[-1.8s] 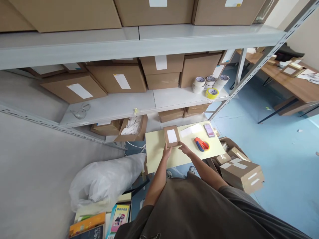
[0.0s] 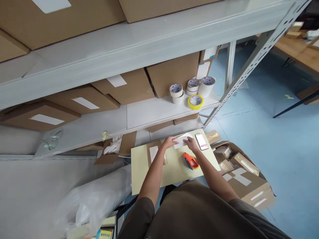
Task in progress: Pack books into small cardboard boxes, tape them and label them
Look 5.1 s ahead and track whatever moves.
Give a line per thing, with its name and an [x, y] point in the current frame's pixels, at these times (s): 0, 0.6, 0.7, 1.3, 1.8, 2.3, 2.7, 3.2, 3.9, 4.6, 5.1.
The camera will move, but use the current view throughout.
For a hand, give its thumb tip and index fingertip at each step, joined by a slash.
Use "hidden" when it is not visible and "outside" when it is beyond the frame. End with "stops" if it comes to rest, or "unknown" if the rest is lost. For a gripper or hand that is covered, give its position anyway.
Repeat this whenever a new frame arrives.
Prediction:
white adhesive label: [180, 141] [198, 141] [194, 141] [155, 150] [155, 149] [161, 155] [165, 155] [163, 155] [134, 161] [120, 174] [150, 161]
white label backing paper: hidden hidden hidden hidden hidden hidden hidden hidden [115, 169] [93, 186] hidden
left hand: [179, 143]/[178, 141] [184, 139]/[182, 139] [187, 140]/[185, 138] [159, 158]/[158, 155] [157, 157]/[156, 153] [162, 157]/[156, 151] [159, 159]/[162, 157] [161, 160]/[162, 160] [108, 175]/[114, 171] [98, 190]/[103, 188] [146, 168]/[144, 162]
right hand: [184, 140]/[185, 142] [204, 140]/[203, 140] [201, 141]/[200, 141] [168, 151]/[168, 147] [166, 160]/[167, 160] [166, 159]/[166, 160] [165, 162]/[166, 162] [161, 163]/[165, 162] [131, 163]/[136, 160] [110, 172]/[116, 172] [146, 168]/[151, 168]

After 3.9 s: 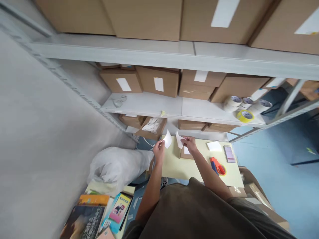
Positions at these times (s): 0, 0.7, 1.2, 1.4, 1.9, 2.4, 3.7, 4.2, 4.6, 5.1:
small cardboard box: [186, 151] [186, 151] [186, 151] [186, 151] [186, 151] [188, 145] [176, 144] [223, 148] [274, 177] [290, 187]
white adhesive label: [179, 140] [162, 147] [188, 147] [189, 149] [191, 149] [191, 149] [178, 143] [226, 150] [277, 180] hidden
white label backing paper: [167, 139] [146, 145] hidden hidden hidden hidden hidden hidden hidden hidden
left hand: [164, 140]/[164, 140] [151, 149]/[151, 150] [185, 150]/[182, 146] [187, 151]/[184, 149] [188, 153]/[187, 151] [189, 153]/[185, 150] [174, 152]/[169, 144] [214, 156]/[213, 144] [265, 183]/[261, 168] [285, 171]/[276, 158]
right hand: [181, 140]/[183, 139] [161, 140]/[161, 143] [188, 150]/[190, 153] [190, 152]/[192, 152] [193, 154]/[196, 149] [194, 154]/[197, 149] [178, 155]/[178, 153] [219, 162]/[221, 158] [267, 189]/[268, 185] [312, 198]/[311, 198]

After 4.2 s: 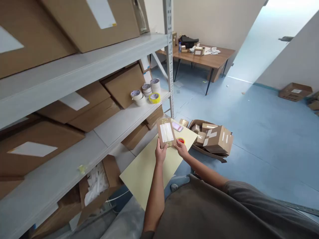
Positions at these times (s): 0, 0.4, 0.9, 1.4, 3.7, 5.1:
small cardboard box: [166, 132] [200, 116] [209, 113] hidden hidden hidden
orange and blue tape dispenser: [181, 141] [181, 141] [181, 141] [181, 141] [168, 138] [142, 135]
white adhesive label: [168, 131] [202, 116] hidden hidden hidden hidden
left hand: [167, 144]/[158, 137] [200, 125]/[193, 119] [200, 108]/[193, 105] [185, 115]/[182, 113] [157, 143]/[155, 140] [135, 153]/[123, 146]
right hand: [172, 144]/[173, 139] [204, 126]/[203, 123] [217, 109]/[217, 108] [199, 111]/[198, 108] [171, 142]/[171, 138] [144, 140]/[146, 135]

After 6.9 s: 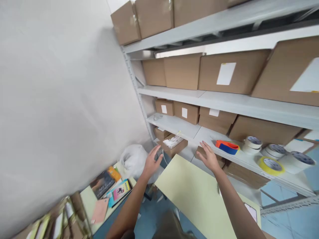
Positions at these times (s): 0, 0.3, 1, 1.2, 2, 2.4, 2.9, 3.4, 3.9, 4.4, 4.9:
small pink book: [100, 210] [100, 210] [100, 210] [100, 210] [104, 208] [101, 211] [86, 202] [120, 175] [187, 171] [204, 171] [193, 161]
left hand: [161, 154]/[161, 145] [148, 169]/[148, 159] [77, 202]/[76, 196] [75, 202]/[75, 198] [102, 212]/[103, 210] [101, 211]/[101, 210] [83, 205]/[88, 202] [117, 182]/[120, 176] [181, 173]/[181, 167] [202, 177]/[204, 169] [188, 159]/[193, 156]
right hand: [198, 152]/[199, 142] [172, 155]/[172, 145] [107, 179]/[106, 171] [102, 181]/[101, 173] [113, 204]/[109, 205] [109, 206]/[105, 204] [94, 199]/[98, 196] [127, 177]/[129, 173] [192, 179]/[193, 172] [203, 179]/[205, 172] [197, 167]/[200, 164]

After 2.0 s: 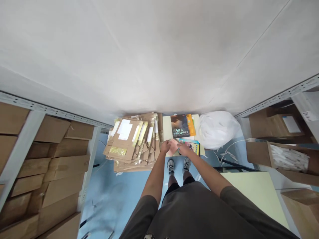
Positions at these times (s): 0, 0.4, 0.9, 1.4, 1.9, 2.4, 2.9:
small pink book: [173, 145] [172, 147] [175, 147] [231, 176] outside outside outside
left hand: [170, 145]/[170, 142] [170, 144]/[170, 143] [171, 146]/[172, 141] [217, 172]/[218, 161] outside outside outside
right hand: [180, 149]/[176, 145] [177, 148]/[174, 142] [180, 150]/[181, 146] [236, 185]/[233, 174] outside outside outside

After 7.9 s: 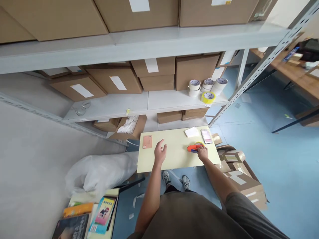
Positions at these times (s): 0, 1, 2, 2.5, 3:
orange and blue tape dispenser: [195, 147] [210, 167] hidden hidden hidden
left hand: [166, 144]/[165, 139] [138, 197]/[135, 190] outside outside outside
right hand: [199, 152]/[197, 149] [159, 171]/[156, 162] outside outside outside

